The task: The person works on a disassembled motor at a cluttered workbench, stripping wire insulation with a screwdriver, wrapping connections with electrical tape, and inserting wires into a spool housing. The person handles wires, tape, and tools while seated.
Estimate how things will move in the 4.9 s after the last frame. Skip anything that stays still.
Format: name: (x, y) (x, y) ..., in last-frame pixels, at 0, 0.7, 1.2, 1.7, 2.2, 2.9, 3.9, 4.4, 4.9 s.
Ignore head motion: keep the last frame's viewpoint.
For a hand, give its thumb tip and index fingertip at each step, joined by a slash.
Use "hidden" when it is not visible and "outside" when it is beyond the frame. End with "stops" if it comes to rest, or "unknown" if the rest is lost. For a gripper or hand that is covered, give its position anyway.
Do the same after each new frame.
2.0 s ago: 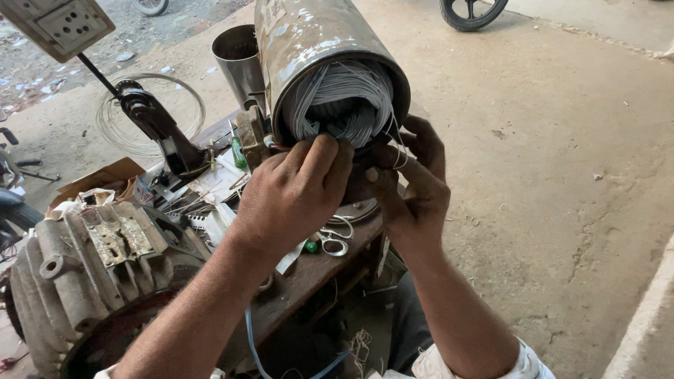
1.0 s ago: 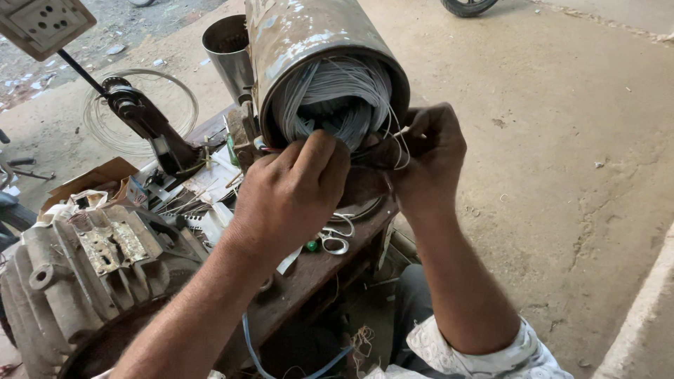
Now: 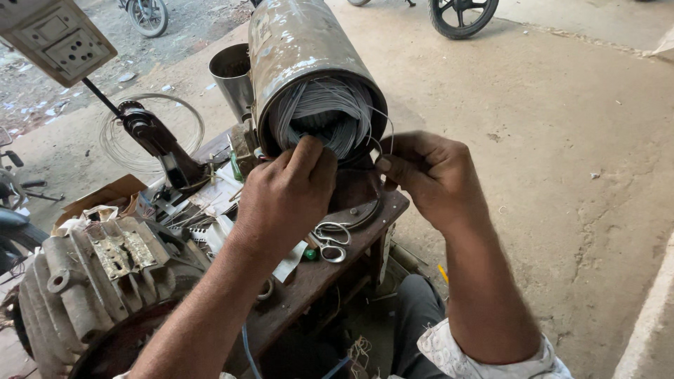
thin white wire lead: (384, 137) (390, 120) (390, 121) (386, 136) (386, 138) (389, 133) (391, 121) stops
right hand: (384, 163)/(383, 149) (372, 135)/(380, 130) (380, 149)/(374, 118) (382, 163)/(372, 141) (370, 176)/(358, 164) (372, 167)/(375, 167) (379, 161)/(380, 139) (377, 155)/(379, 142) (374, 154)/(382, 150)

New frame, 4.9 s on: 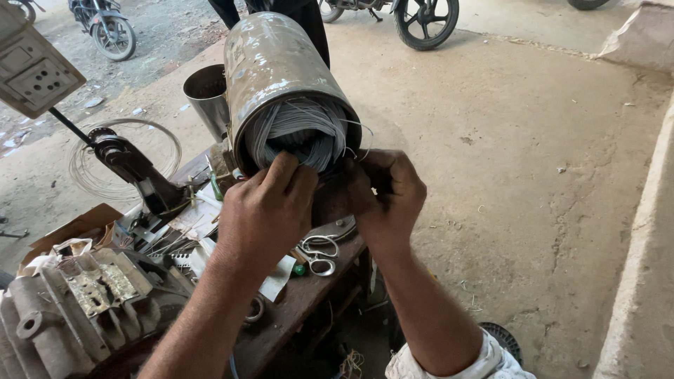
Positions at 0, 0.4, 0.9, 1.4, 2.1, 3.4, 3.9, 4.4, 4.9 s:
thin white wire lead: (368, 135) (370, 135) (369, 133) (366, 134) (363, 131) (364, 122) stops
left hand: (310, 184)/(307, 176) (310, 185)/(309, 177) (309, 186)/(309, 179) (307, 181)/(307, 176) (306, 188)/(303, 183) (308, 185)/(315, 157) (273, 209)/(249, 189) (310, 192)/(303, 180) (307, 195)/(303, 185)
right hand: (355, 166)/(362, 162) (354, 158)/(358, 160) (354, 152)/(363, 164) (356, 171)/(362, 156) (350, 166)/(353, 158) (338, 150)/(352, 154) (335, 146)/(356, 151) (337, 148)/(359, 149) (336, 152)/(358, 152)

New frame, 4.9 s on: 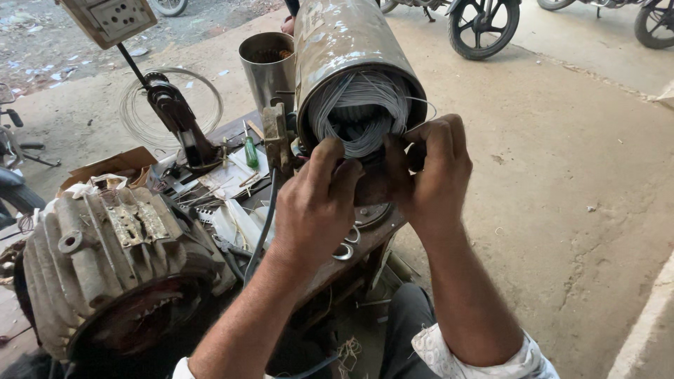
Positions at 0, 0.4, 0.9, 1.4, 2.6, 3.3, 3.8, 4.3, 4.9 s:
thin white wire lead: (431, 109) (430, 112) (425, 114) (427, 116) hidden (413, 109) (420, 109) hidden hidden
left hand: (352, 174)/(351, 162) (354, 166)/(361, 144) (355, 171)/(365, 134) (358, 178)/(388, 151) (369, 179)/(393, 148) (361, 178)/(393, 149) (367, 178)/(394, 148) (368, 179)/(394, 149) (372, 183)/(391, 150)
right hand: (390, 136)/(413, 141) (396, 136)/(413, 141) (404, 147)/(407, 139) (399, 136)/(421, 135) (389, 101)/(364, 85) (420, 119)/(419, 99) (425, 114)/(418, 98) (396, 103)/(402, 88) (385, 123)/(385, 87)

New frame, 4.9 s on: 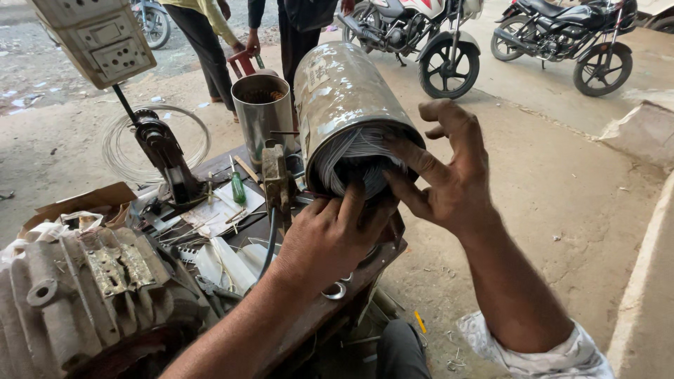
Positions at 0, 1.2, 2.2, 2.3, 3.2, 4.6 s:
left hand: (371, 224)/(390, 193) (356, 223)/(392, 194) (330, 185)/(296, 145) (325, 190)/(291, 150) outside (372, 292)/(366, 296)
right hand: (384, 168)/(388, 138) (385, 168)/(380, 137) (393, 160)/(386, 127) (394, 160)/(386, 127) (375, 320)/(372, 314) (424, 313)/(432, 307)

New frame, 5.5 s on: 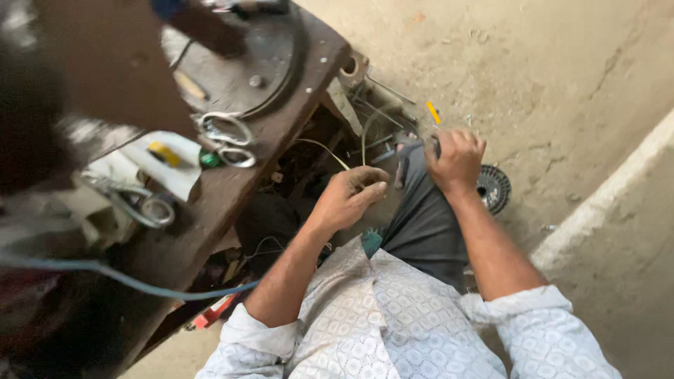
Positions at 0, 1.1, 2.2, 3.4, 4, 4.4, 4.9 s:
green-handled hook tool: (209, 159) (209, 159) hidden (32, 289) (183, 300) (229, 250) (194, 292)
thin pale yellow binding strip: (339, 160) (380, 222) (343, 217) (257, 226) (142, 263) (233, 291) (16, 227)
left hand: (386, 186)/(389, 179) (259, 238)/(257, 212) (209, 170)/(207, 146) (33, 294)/outside (188, 327)/(151, 292) (198, 288)/(184, 247) outside/(5, 255)
right hand: (408, 127)/(424, 124) (559, 131)/(575, 173) (380, 198)/(368, 177) (298, 210)/(291, 192) (217, 288)/(188, 254) (225, 265)/(214, 236) (205, 270)/(171, 247)

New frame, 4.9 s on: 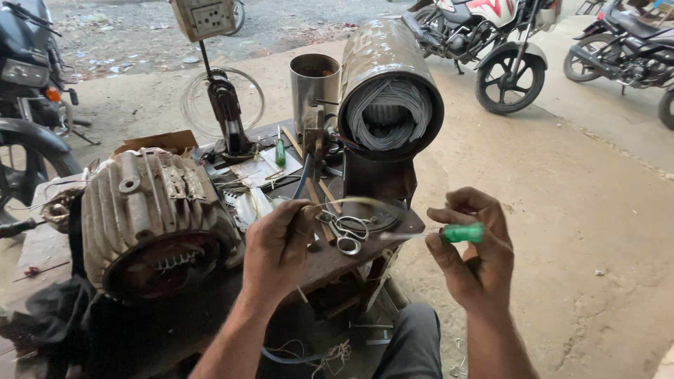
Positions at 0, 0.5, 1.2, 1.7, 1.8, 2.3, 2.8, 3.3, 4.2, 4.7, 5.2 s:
green-handled hook tool: (448, 234) (473, 246) (381, 260) (408, 239) (410, 230) (433, 222) (427, 226) (415, 205) (424, 172) (381, 196) (370, 197)
thin pale yellow binding strip: (348, 201) (343, 200) (339, 222) (362, 234) (365, 233) (366, 227) (316, 176) (338, 154) (376, 130) (369, 135) (374, 131)
left hand: (311, 213)/(316, 210) (298, 197)/(306, 198) (341, 260)/(361, 222) (349, 243)/(359, 227) (359, 250)/(367, 232) (336, 252)/(340, 238) (292, 199)/(291, 191) (308, 175)/(302, 170) (352, 149)/(344, 140) (352, 148)/(340, 146) (359, 143)/(348, 146)
right hand: (435, 238)/(440, 221) (437, 247)/(431, 233) (362, 273)/(363, 272) (377, 243)/(372, 242) (378, 233)/(375, 230) (396, 220)/(396, 211) (410, 235)/(415, 213) (413, 211)/(431, 201) (421, 180)/(431, 171) (373, 209)/(385, 203) (363, 213)/(375, 199)

